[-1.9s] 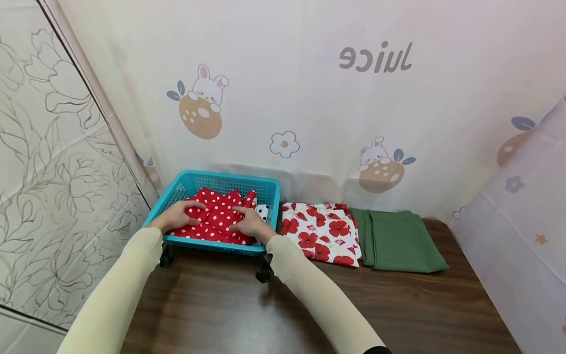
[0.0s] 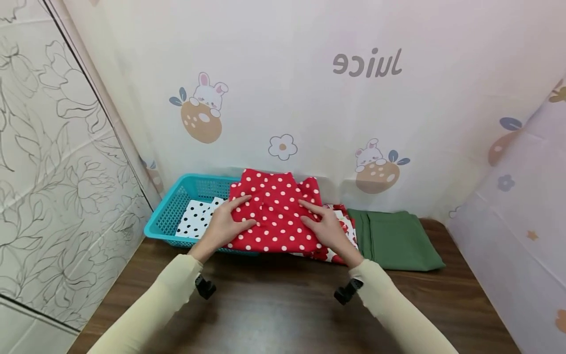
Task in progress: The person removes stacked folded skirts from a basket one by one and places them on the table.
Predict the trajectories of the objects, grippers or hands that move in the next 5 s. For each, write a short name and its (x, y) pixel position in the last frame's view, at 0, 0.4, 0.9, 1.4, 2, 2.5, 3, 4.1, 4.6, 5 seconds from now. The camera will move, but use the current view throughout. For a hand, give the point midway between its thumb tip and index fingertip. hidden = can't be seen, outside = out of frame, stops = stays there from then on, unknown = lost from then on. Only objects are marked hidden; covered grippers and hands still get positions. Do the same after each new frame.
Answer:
red skirt with white polka dots: (274, 211) (315, 223) (351, 256) (390, 296) (411, 313) (415, 306) (415, 305) (408, 301) stops
left hand: (261, 210) (299, 219) (335, 252) (371, 291) (392, 313) (393, 305) (388, 292) (329, 224) (272, 211) (245, 210)
right hand: (308, 210) (350, 223) (386, 256) (425, 298) (451, 324) (455, 313) (459, 303) (390, 237) (340, 219) (301, 208)

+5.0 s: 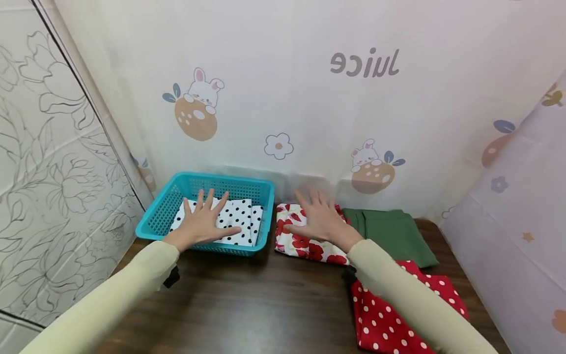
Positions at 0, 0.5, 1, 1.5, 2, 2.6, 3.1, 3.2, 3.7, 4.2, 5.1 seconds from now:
left hand: (240, 210) (217, 203) (208, 204) (207, 207) (204, 213) (202, 213) (203, 213) (203, 212) (206, 217) (200, 228) (204, 217)
right hand: (298, 208) (257, 202) (234, 205) (237, 210) (242, 224) (242, 226) (243, 221) (240, 222) (238, 219) stops

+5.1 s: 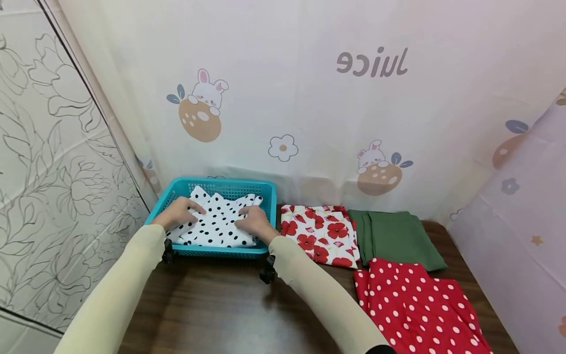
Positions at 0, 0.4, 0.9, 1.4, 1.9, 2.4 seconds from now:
white skirt with black polka dots: (217, 219) (221, 212) (239, 208) (287, 234) (323, 282) (304, 302)
left hand: (208, 219) (211, 207) (226, 202) (268, 226) (304, 273) (288, 292)
right hand: (246, 218) (254, 211) (276, 207) (325, 233) (360, 280) (338, 295)

